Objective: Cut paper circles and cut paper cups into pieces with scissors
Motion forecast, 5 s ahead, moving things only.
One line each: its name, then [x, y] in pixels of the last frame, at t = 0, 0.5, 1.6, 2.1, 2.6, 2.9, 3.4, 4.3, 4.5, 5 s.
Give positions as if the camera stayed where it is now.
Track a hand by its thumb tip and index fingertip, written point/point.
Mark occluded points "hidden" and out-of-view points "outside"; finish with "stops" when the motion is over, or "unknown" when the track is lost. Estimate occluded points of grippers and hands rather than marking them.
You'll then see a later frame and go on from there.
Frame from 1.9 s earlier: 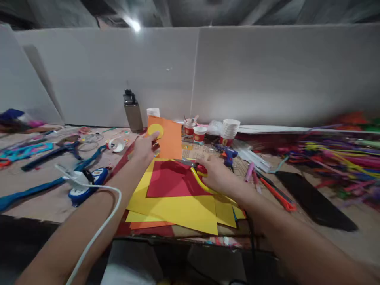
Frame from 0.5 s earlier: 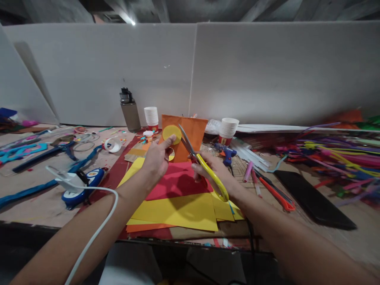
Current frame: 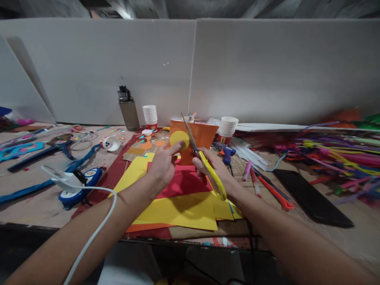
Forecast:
orange paper sheet: [194, 139] [196, 141] [195, 141] [195, 141] [194, 141] [193, 142] [193, 143] [190, 143] [189, 143] [186, 144]
yellow paper circle: [179, 141] [181, 143] [180, 141] [180, 141] [179, 141] [180, 144] [179, 144] [177, 147] [177, 148] [176, 150]
left hand: [185, 141]/[179, 139] [187, 142]/[182, 143] [186, 142]/[183, 138] [187, 143]/[185, 139] [184, 144]/[184, 140] [186, 148]/[186, 142] [183, 149]/[184, 144] [182, 154]/[185, 147] [180, 154]/[184, 147] [179, 155]/[182, 148]
right hand: [191, 162]/[190, 156] [192, 160]/[194, 160] [193, 160]/[197, 160] [194, 161]/[199, 161] [194, 162]/[202, 163] [194, 160]/[199, 162] [193, 163]/[200, 165] [191, 165]/[195, 165] [191, 166]/[195, 165] [191, 167]/[195, 169]

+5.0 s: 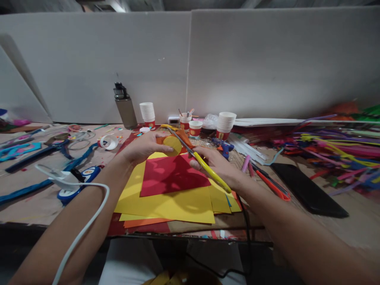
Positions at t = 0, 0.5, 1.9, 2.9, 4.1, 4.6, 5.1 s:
orange paper sheet: [183, 140] [180, 142] [188, 152] [195, 148] [184, 142] [168, 133] [167, 134]
yellow paper circle: [172, 146] [170, 147] [185, 152] [193, 149] [175, 138] [159, 130] [157, 130]
scissors with yellow and red handles: [197, 157] [194, 158] [193, 182] [193, 182] [193, 182] [191, 179] [197, 159]
left hand: [176, 151]/[179, 144] [172, 153]/[174, 149] [182, 155]/[181, 157] [193, 154]/[193, 149] [180, 138]/[177, 138] [164, 128]/[160, 128] [162, 128]/[157, 129]
right hand: [188, 163]/[193, 164] [186, 166]/[186, 160] [195, 157]/[197, 142] [202, 150]/[203, 153] [196, 161]/[199, 151] [197, 186]/[190, 176] [195, 167]/[188, 146]

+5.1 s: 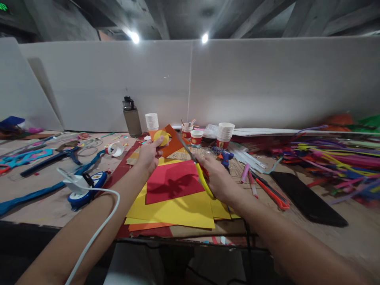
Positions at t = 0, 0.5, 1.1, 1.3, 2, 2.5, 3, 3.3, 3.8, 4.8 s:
orange paper sheet: [170, 142] [180, 144] [186, 150] [189, 151] [191, 153] [190, 156] [188, 158] [188, 159] stops
yellow paper circle: [161, 139] [169, 141] [177, 145] [182, 149] [184, 152] [183, 151] [181, 151] [182, 153] [181, 154] [179, 156]
left hand: [166, 137]/[162, 137] [175, 140]/[169, 139] [184, 145]/[179, 141] [189, 149]/[185, 145] [191, 151]/[187, 148] [190, 152]/[188, 148] [188, 151]/[186, 147] [188, 153]/[186, 149] [186, 155]/[185, 154] [183, 158]/[182, 155]
right hand: [197, 174]/[189, 154] [197, 173]/[191, 162] [196, 170]/[196, 168] [196, 168]/[197, 167] [195, 168]/[198, 168] [196, 168]/[199, 170] [195, 168]/[201, 173] [194, 171]/[197, 170] [194, 172]/[202, 174] [195, 174]/[198, 174]

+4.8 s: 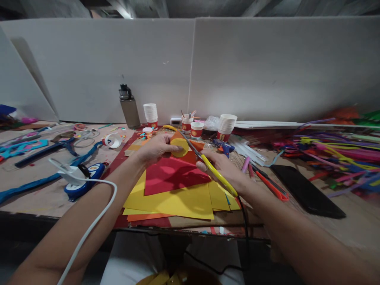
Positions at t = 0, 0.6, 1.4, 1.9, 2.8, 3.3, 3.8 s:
orange paper sheet: [187, 153] [187, 153] [184, 148] [197, 149] [177, 144] [177, 149] [182, 153]
yellow paper circle: [179, 147] [176, 149] [184, 149] [194, 151] [168, 129] [169, 128] [183, 138]
scissors with yellow and red handles: [204, 158] [203, 161] [225, 142] [218, 145] [206, 155] [202, 158] [206, 155]
left hand: [183, 150]/[182, 147] [181, 152]/[180, 150] [185, 154]/[189, 153] [201, 157]/[198, 158] [173, 128]/[168, 129] [175, 126]/[169, 128] [190, 136]/[185, 136]
right hand: [195, 166]/[198, 166] [194, 169]/[199, 170] [203, 154]/[214, 138] [200, 152]/[207, 144] [195, 164]/[194, 156] [193, 164]/[198, 166] [197, 159]/[194, 153]

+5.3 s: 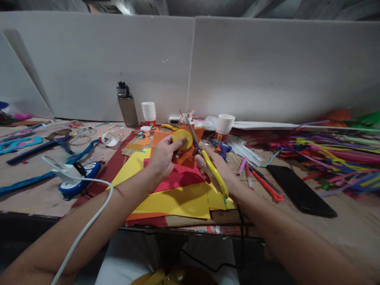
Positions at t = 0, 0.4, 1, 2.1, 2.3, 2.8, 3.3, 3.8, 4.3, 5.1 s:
yellow paper circle: [182, 139] [182, 140] [182, 140] [181, 141] [181, 142] [181, 142] [179, 143] [177, 146] [172, 149] [172, 152]
scissors with yellow and red handles: [204, 154] [204, 154] [204, 155] [205, 156] [204, 156] [203, 156] [203, 157] [201, 159] [200, 161] [198, 164]
left hand: [188, 138]/[186, 137] [189, 138]/[186, 136] [189, 139]/[186, 137] [188, 142]/[184, 141] [187, 142]/[185, 140] [187, 145]/[184, 142] [184, 145]/[181, 144] [182, 148]/[180, 147] [177, 152]/[176, 150] [176, 156]/[174, 155]
right hand: [194, 158]/[193, 158] [194, 159]/[195, 158] [194, 160]/[198, 160] [194, 162]/[199, 162] [194, 163]/[199, 164] [193, 162]/[198, 163] [192, 164]/[198, 165] [192, 166]/[196, 165] [190, 169]/[195, 168] [189, 171]/[195, 171]

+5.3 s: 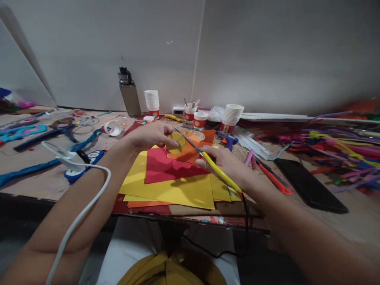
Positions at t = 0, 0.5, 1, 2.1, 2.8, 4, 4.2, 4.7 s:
orange paper sheet: [191, 148] [191, 149] [194, 152] [194, 151] [191, 147] [194, 148] [197, 141] [205, 118]
yellow paper circle: [176, 142] [173, 139] [167, 124] [178, 137] [178, 148] [168, 129] [166, 126] [194, 139]
scissors with yellow and red handles: [204, 155] [203, 155] [195, 166] [190, 179] stops
left hand: [179, 147]/[176, 146] [176, 143]/[173, 141] [172, 126]/[167, 125] [185, 139]/[180, 135] [188, 138]/[181, 142] unknown
right hand: [194, 162]/[200, 163] [194, 161]/[201, 163] [190, 174]/[195, 168] [207, 146]/[207, 155] [206, 144]/[205, 153] [206, 151]/[209, 151] [208, 143]/[212, 145] [211, 129]/[213, 136]

